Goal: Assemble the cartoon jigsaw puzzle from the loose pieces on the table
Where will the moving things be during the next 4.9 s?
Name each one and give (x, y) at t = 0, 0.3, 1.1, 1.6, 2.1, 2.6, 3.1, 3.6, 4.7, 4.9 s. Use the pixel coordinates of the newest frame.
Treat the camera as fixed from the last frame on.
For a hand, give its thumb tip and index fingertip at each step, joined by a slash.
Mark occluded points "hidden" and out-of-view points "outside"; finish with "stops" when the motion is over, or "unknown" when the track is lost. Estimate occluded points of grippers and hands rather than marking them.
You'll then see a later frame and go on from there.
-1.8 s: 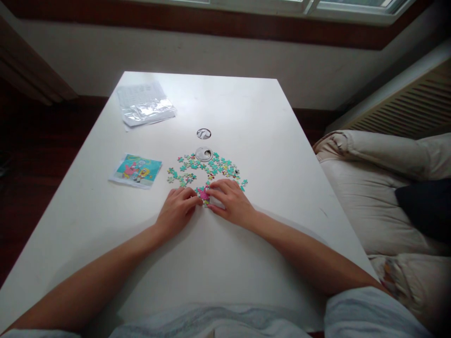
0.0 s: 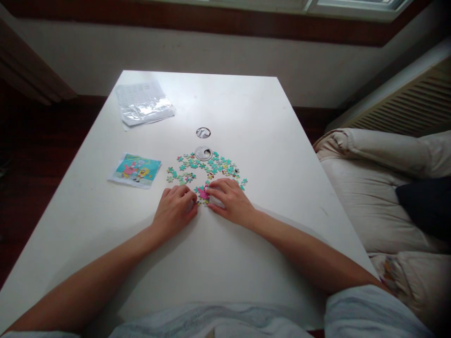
left hand: (194, 204)/(195, 203) (198, 203)/(194, 204) (194, 205)/(198, 202) (199, 204)/(201, 199) (200, 204)/(201, 199) (198, 209)/(204, 206) (197, 212)/(204, 208) (196, 209)/(206, 204) (191, 200)/(197, 199) (190, 198)/(196, 197)
right hand: (208, 206)/(205, 193) (208, 206)/(205, 193) (208, 206)/(205, 193) (208, 206)/(205, 193) (208, 206)/(204, 193) (208, 206)/(204, 194) (208, 206)/(205, 194) (209, 204)/(206, 193) (237, 176)/(229, 178) (232, 182)/(229, 182)

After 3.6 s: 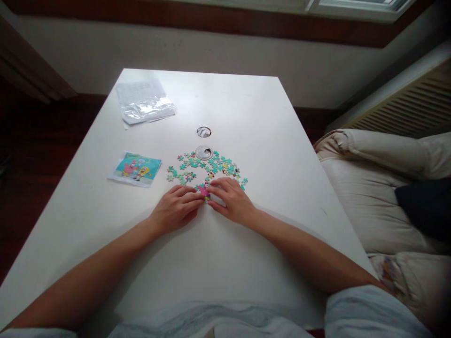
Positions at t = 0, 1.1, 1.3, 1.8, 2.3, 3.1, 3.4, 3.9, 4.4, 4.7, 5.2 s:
small teal puzzle piece: hidden hidden hidden hidden hidden hidden (195, 193) (196, 193) (199, 195) (203, 201) (217, 193)
left hand: (196, 208)/(206, 203) (191, 199)/(198, 198) (190, 197)/(196, 196) (198, 208)/(206, 204) (190, 195)/(196, 188) (193, 198)/(199, 194) (190, 194)/(193, 188) (193, 195)/(194, 192) (194, 195)/(197, 195) (201, 202)/(202, 200) (206, 218)/(214, 210)
right hand: (210, 203)/(206, 192) (237, 175)/(229, 178) (233, 181)/(230, 181) (216, 189)/(213, 176) (218, 188)/(216, 178) (219, 188)/(216, 179) (219, 188)/(217, 179) (219, 188)/(216, 179) (216, 191)/(213, 184) (205, 205)/(206, 205) (217, 190)/(219, 196)

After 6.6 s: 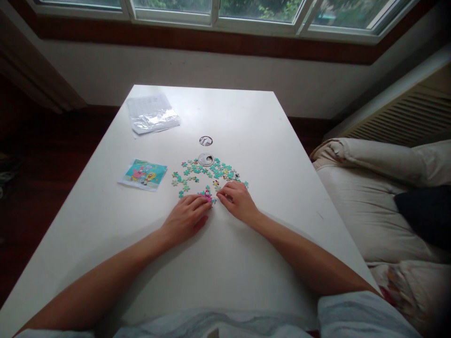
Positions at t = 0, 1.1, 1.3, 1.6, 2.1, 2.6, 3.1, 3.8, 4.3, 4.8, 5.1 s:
teal and pink puzzle piece: hidden hidden hidden hidden hidden (182, 166) (182, 163) (180, 164) (182, 167) (191, 167) (210, 182)
left hand: (206, 216)/(212, 206) (206, 217)/(214, 207) (206, 218)/(213, 206) (207, 218)/(214, 204) (207, 218)/(214, 205) (182, 167)/(183, 164) (183, 164)/(184, 162) (181, 165)/(182, 163) (181, 168)/(183, 166) (192, 168)/(191, 167) (210, 182)/(209, 182)

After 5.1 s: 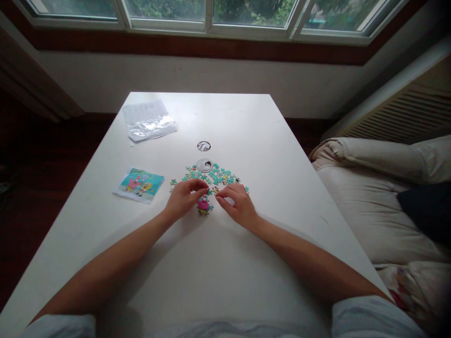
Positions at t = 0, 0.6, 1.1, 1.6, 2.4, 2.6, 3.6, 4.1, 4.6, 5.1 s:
teal and pink puzzle piece: (209, 190) (215, 196) (213, 201) (213, 200) (213, 196) (213, 197) (211, 203) stops
left hand: (208, 191)/(208, 190) (212, 195)/(214, 193) (206, 206)/(207, 199) (209, 200)/(210, 200) (209, 196)/(209, 199) (210, 196)/(209, 199) (204, 198)/(206, 200) stops
right hand: (217, 197)/(217, 200) (217, 197)/(218, 200) (215, 199)/(218, 203) (215, 199)/(217, 204) (215, 200)/(213, 194) (216, 201)/(211, 195) stops

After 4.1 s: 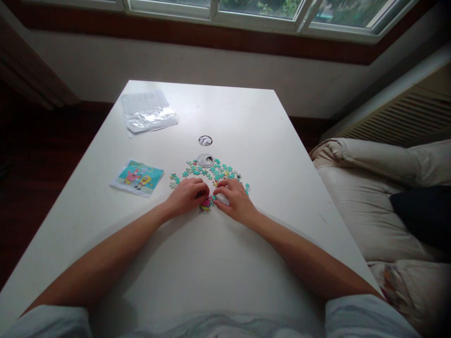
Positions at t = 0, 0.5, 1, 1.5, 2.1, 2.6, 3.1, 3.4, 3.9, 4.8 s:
right hand: (215, 201)/(214, 196) (215, 200)/(213, 196) (215, 200)/(214, 196) (219, 194)/(215, 195) (217, 197)/(215, 198) (217, 196)/(214, 198) (214, 201)/(214, 196) (215, 201)/(214, 197) (219, 197)/(218, 196) (219, 192)/(216, 193)

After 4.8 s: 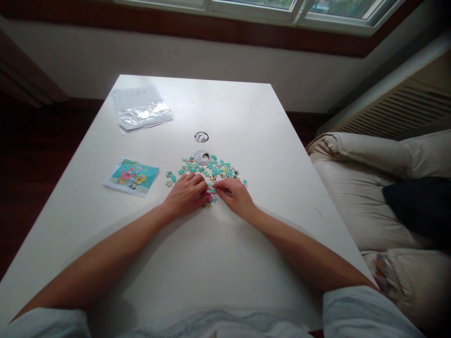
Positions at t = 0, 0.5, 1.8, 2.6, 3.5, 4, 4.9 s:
teal and pink puzzle piece: (213, 189) (214, 188) (222, 216) stops
left hand: (209, 197)/(205, 193) (209, 196)/(205, 194) (191, 175)/(192, 167) (190, 172)/(194, 171) (188, 163)/(189, 155) (191, 158)/(191, 156) (195, 160)/(197, 159)
right hand: (216, 189)/(213, 190) (219, 189)/(214, 189) (226, 201)/(221, 205) (230, 189)/(224, 192) stops

